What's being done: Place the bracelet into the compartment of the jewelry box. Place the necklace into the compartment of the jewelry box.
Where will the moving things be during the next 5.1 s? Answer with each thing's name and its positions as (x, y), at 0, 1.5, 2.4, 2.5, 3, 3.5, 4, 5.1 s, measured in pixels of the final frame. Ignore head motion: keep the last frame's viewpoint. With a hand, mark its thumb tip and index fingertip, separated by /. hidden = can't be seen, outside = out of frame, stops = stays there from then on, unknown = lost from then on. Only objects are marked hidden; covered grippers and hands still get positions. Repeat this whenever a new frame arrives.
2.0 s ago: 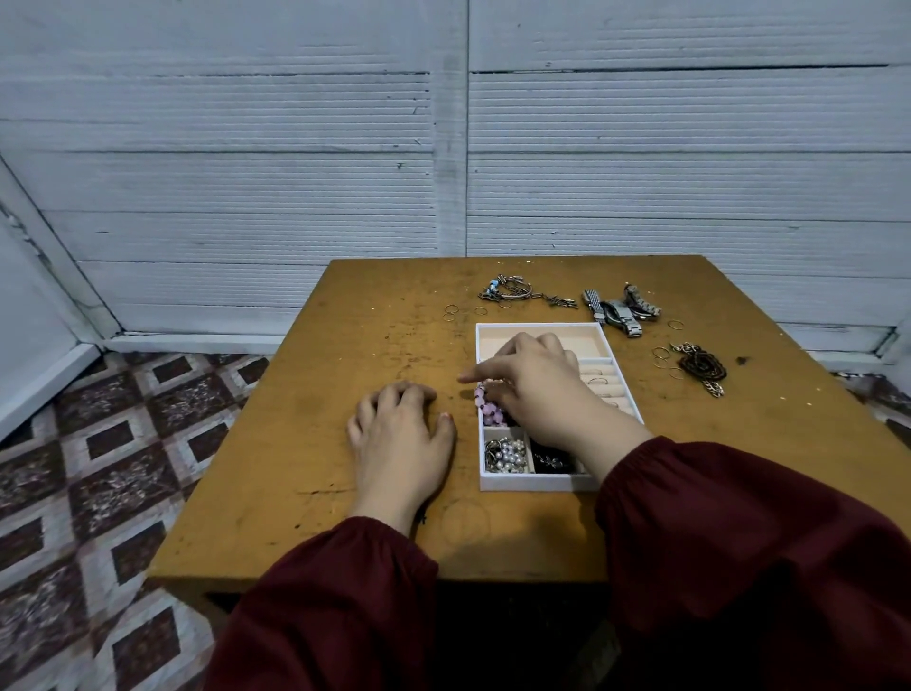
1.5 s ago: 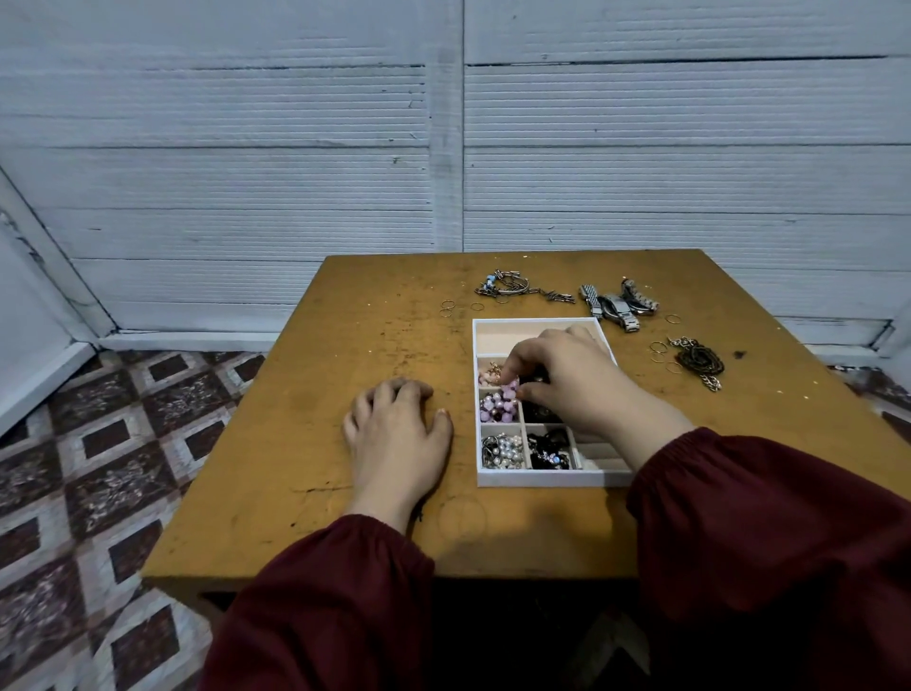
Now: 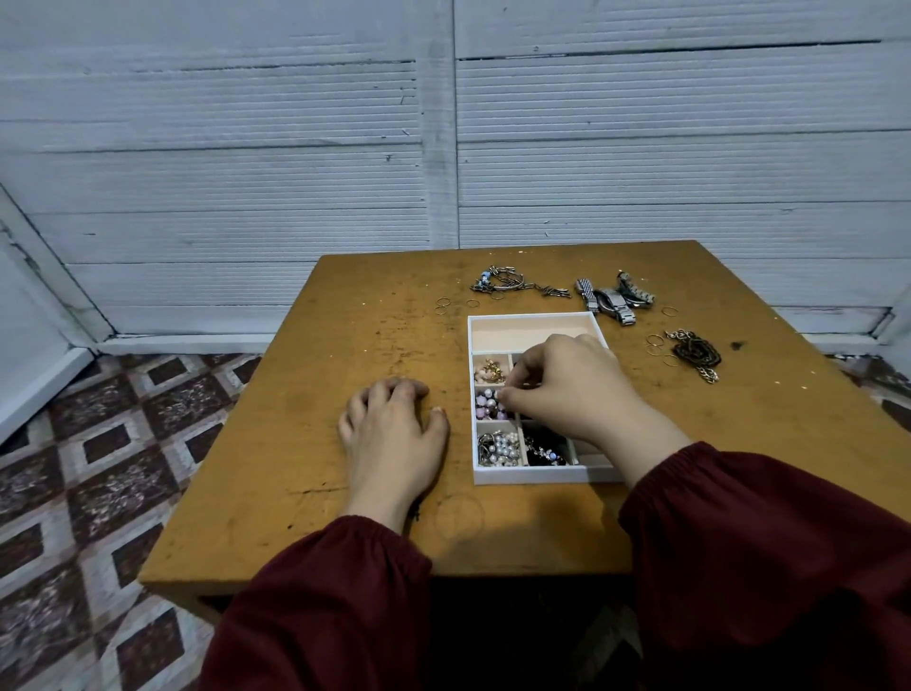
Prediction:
brown bead bracelet: (696, 350) (696, 350) (716, 349) (715, 351) (720, 331) (710, 296) (668, 308) (680, 312)
chain necklace with black clasp: (703, 368) (703, 368) (703, 368) (703, 368) (703, 368) (703, 368) (688, 351) (755, 307)
left hand: (436, 401)/(422, 380) (575, 332)/(570, 313) (719, 350)/(713, 338) (719, 353)/(711, 337) (714, 302)/(715, 305) (697, 263)/(705, 264) (662, 280)/(677, 277) (674, 279)/(686, 270)
right hand: (503, 384)/(509, 390) (670, 353)/(658, 342) (749, 360)/(742, 338) (748, 361)/(741, 339) (745, 359)/(735, 340) (727, 338)/(723, 335) (694, 335)/(702, 341) (741, 286)/(752, 274)

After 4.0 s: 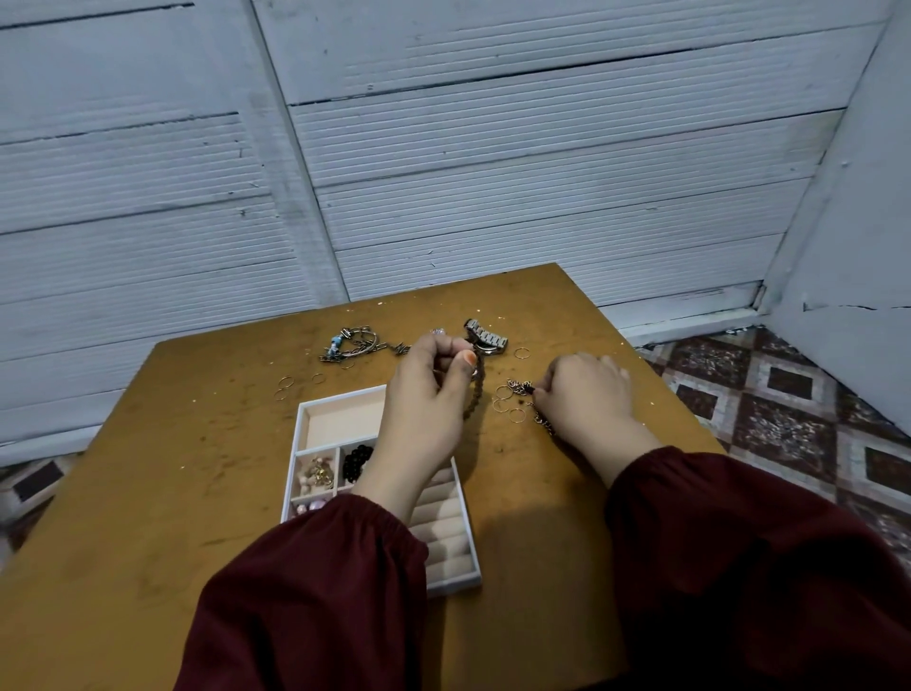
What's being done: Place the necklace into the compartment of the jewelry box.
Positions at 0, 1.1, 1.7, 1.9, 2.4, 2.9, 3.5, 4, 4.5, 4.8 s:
brown bead bracelet: (471, 385) (472, 396) (394, 392) (332, 429) (282, 517) (338, 563) (343, 558) (349, 558) (359, 539) (365, 536)
chain necklace with black clasp: (532, 402) (552, 373) (493, 366) (441, 389) (345, 428) (347, 442) (350, 443) stops
left hand: (467, 349)/(476, 349) (466, 356)/(471, 347) (383, 336)/(380, 322) (320, 366)/(319, 356) (269, 462)/(277, 453) (334, 509)/(342, 508) (330, 516)/(341, 510) (336, 521)/(351, 519) (350, 538)/(362, 537) (333, 533)/(349, 542)
right hand: (538, 382)/(549, 384) (545, 344)/(551, 332) (486, 316)/(505, 289) (435, 331)/(452, 305) (341, 357)/(359, 329) (342, 369)/(356, 341) (340, 375)/(360, 346) (340, 374)/(355, 350) (345, 377)/(361, 353) (347, 381)/(364, 356)

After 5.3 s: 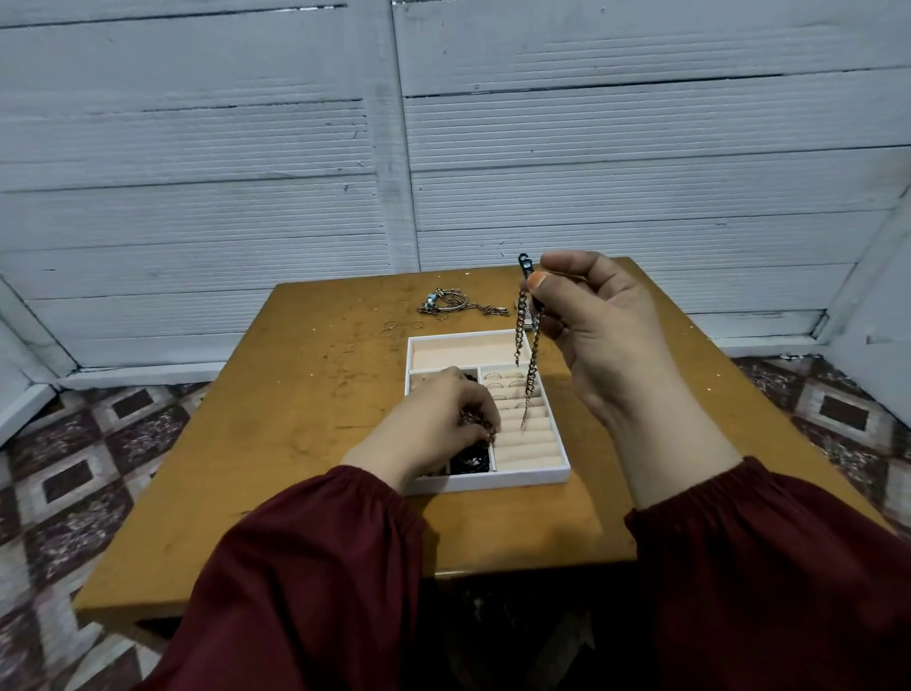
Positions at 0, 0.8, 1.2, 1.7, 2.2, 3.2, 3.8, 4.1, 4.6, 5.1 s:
brown bead bracelet: (477, 432) (472, 449) stops
chain necklace with black clasp: (528, 325) (530, 330) (530, 331) (529, 332) (515, 334) (453, 301) (447, 338) (453, 356) (455, 375) (457, 360)
left hand: (483, 429)/(500, 425) (470, 444)/(469, 432) (474, 442)/(465, 441) (477, 446)/(460, 437) (415, 398)/(422, 398) (387, 393)/(366, 363) stops
right hand: (522, 280)/(543, 260) (523, 286)/(543, 264) (523, 287)/(542, 266) (522, 287)/(540, 266) (511, 289)/(528, 268) (451, 263)/(464, 247) (446, 307)/(456, 291) (451, 336)/(460, 320) (457, 365)/(455, 363) (459, 334)/(459, 324)

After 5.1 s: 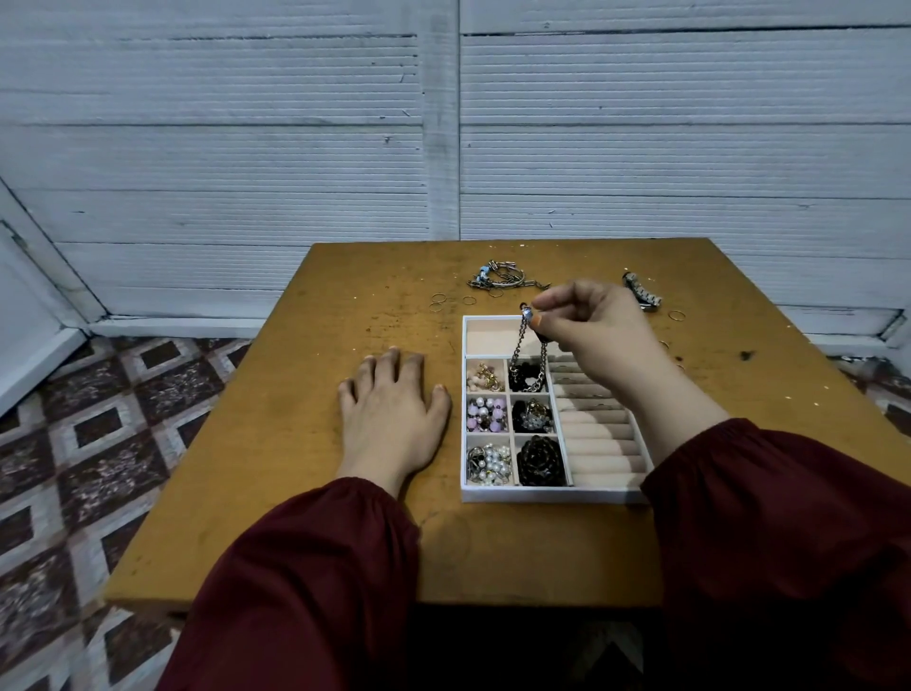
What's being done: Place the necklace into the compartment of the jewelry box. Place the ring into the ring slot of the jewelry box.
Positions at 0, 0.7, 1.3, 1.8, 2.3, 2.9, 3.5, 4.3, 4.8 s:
chain necklace with black clasp: (530, 350) (523, 367) stops
left hand: (439, 379)/(418, 346) (440, 380)/(417, 347) (439, 380)/(417, 347) (439, 379)/(416, 348) (439, 379)/(418, 349) (432, 370)/(429, 354) (564, 339)/(568, 322) (672, 343)/(644, 333) (666, 341)/(645, 326)
right hand: (533, 319)/(534, 307) (525, 359)/(530, 350) (531, 364)/(530, 362) (529, 368)/(528, 357) (542, 352)/(534, 340) (570, 343)/(562, 337) (684, 349)/(678, 335) (677, 364)/(679, 360) (676, 364)/(674, 356)

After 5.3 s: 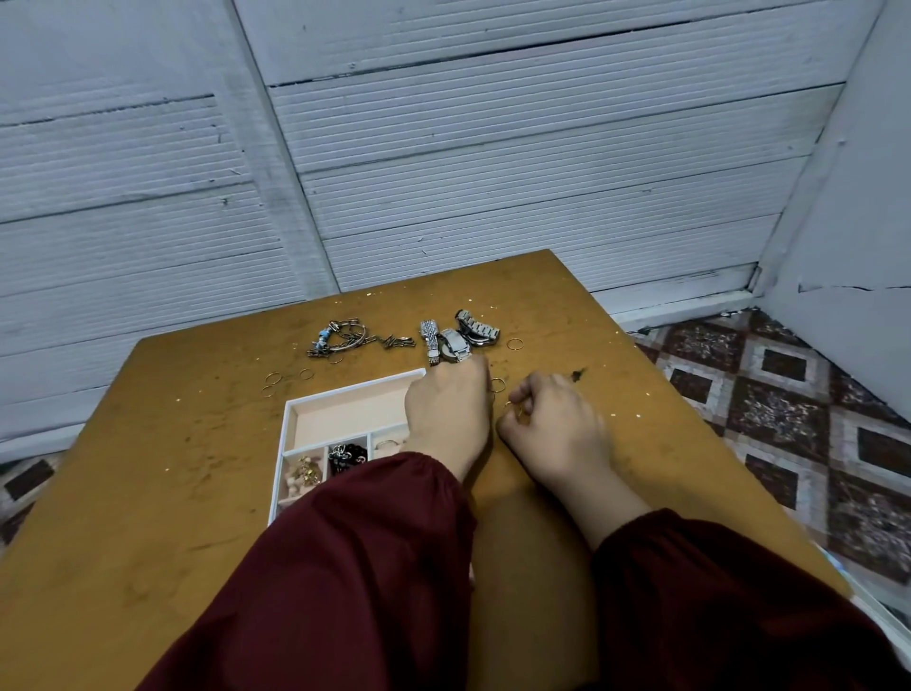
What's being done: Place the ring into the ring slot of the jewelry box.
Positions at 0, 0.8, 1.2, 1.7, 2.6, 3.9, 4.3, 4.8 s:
thin metal ring: hidden (450, 402) (375, 463) (384, 505) stops
thin metal ring: (510, 407) (512, 397) (485, 428) (443, 470) (448, 476) (414, 500) stops
left hand: (480, 380)/(483, 371) (449, 400)/(444, 402) (368, 461)/(363, 461) (372, 494)/(383, 490) (380, 497)/(398, 489) (254, 515)/(238, 478) stops
right hand: (507, 407)/(513, 396) (515, 400)/(517, 394) (488, 432)/(490, 426) (448, 469)/(452, 463) (449, 475)/(455, 468) (426, 495)/(417, 500) (424, 491)/(409, 499) (430, 494)/(410, 496)

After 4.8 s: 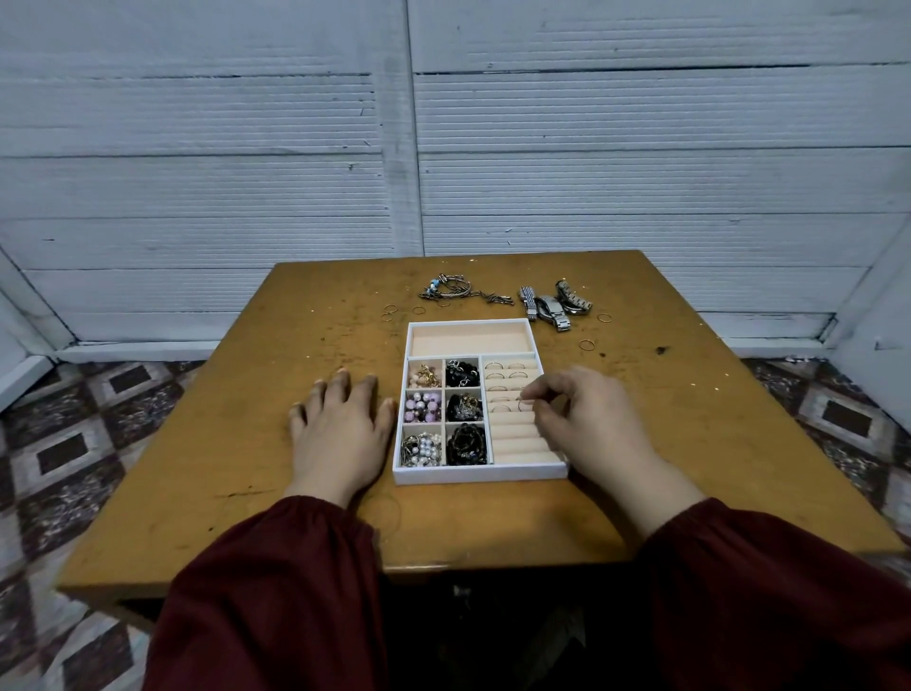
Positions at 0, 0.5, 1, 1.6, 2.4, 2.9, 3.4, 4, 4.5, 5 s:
thin metal ring: (587, 345) (587, 345) (587, 345) (587, 345) (589, 339) (590, 335) (586, 334) (589, 333) (572, 316) (517, 352)
thin metal ring: (604, 316) (604, 316) (604, 316) (604, 316) (604, 316) (604, 316) (604, 315) (603, 319) (608, 316) (592, 352)
left hand: (386, 395)/(371, 370) (386, 394)/(370, 369) (387, 397)/(371, 370) (410, 354)/(410, 335) (589, 327)/(577, 327) (586, 327)/(583, 318) (582, 328)/(586, 329) (584, 331)/(588, 332) (567, 315)/(569, 316) (506, 346)/(524, 337)
right hand: (537, 402)/(521, 400) (538, 404)/(519, 404) (540, 405)/(522, 404) (569, 372)/(557, 363) (634, 327)/(630, 317) (616, 321)/(615, 307) (610, 308)/(609, 303) (605, 318)/(608, 314) (610, 319)/(605, 311) (596, 359)/(594, 339)

